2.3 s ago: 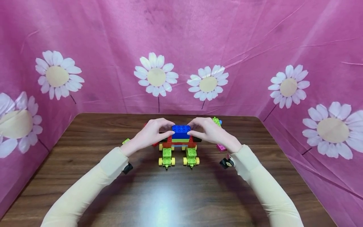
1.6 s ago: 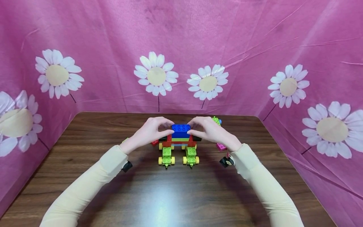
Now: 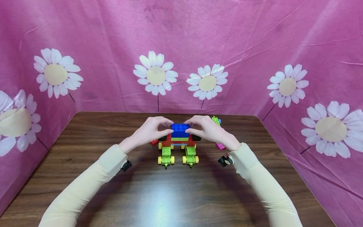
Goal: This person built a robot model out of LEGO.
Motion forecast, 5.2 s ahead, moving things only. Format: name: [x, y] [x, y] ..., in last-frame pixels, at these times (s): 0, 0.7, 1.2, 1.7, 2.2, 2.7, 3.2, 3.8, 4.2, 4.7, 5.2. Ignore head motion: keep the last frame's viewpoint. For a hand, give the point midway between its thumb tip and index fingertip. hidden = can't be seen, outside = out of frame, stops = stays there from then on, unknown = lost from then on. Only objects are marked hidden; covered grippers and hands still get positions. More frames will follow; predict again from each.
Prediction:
red 2x4 LEGO brick: hidden hidden hidden [145, 128] [145, 128] [145, 128] [145, 128] [147, 127] [148, 126] [147, 126] [151, 121]
left hand: [176, 128] [174, 129] [170, 129] [160, 129] [151, 124] [146, 119] [147, 122] [147, 130] [148, 130] [146, 128] [150, 122]

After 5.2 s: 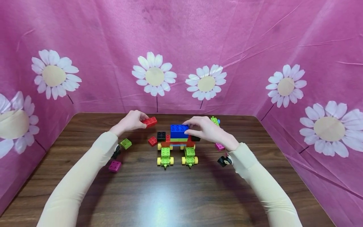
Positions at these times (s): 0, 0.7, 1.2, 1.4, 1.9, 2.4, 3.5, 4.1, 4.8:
red 2x4 LEGO brick: [150, 122] [158, 118] [167, 123] [170, 124] [172, 126] stops
left hand: [149, 122] [157, 119] [166, 123] [170, 125] [172, 126] [172, 127] [176, 128] [180, 127] [181, 127]

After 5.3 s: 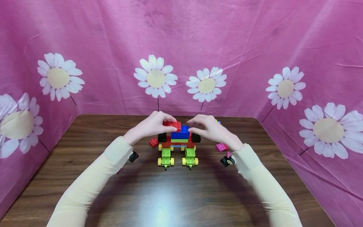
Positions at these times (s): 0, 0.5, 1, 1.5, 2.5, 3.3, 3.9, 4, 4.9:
red 2x4 LEGO brick: hidden [225, 143] [225, 143] [226, 142] [219, 126] [198, 124] [191, 127] [190, 127] [184, 121]
left hand: [180, 128] [180, 128] [180, 128] [180, 128] [180, 127] [180, 128] [180, 128] [180, 128] [163, 121]
right hand: [192, 128] [215, 126] [228, 138] [229, 140] [222, 127] [200, 126] [191, 127] [190, 128] [184, 122]

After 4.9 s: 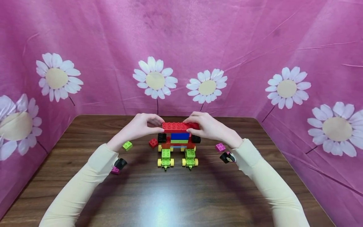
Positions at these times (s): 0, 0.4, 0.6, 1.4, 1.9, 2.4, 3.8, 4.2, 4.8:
right hand: [189, 128] [188, 127] [188, 128] [191, 134] [191, 135] [192, 133] [187, 129] [196, 123] [206, 122]

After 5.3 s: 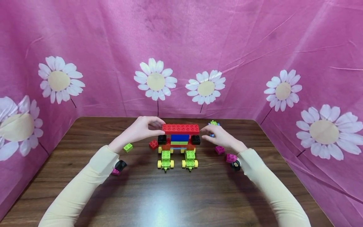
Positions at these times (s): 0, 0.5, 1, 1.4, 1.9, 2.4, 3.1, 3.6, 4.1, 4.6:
red 2x4 LEGO brick: hidden [198, 145] [204, 146] [206, 146] [208, 140] [208, 126] [196, 117] [188, 118] [181, 121] [180, 122]
right hand: [205, 135] [205, 143] [211, 148] [210, 148] [212, 140] [212, 127] [200, 118] [192, 119] [184, 123] [183, 124]

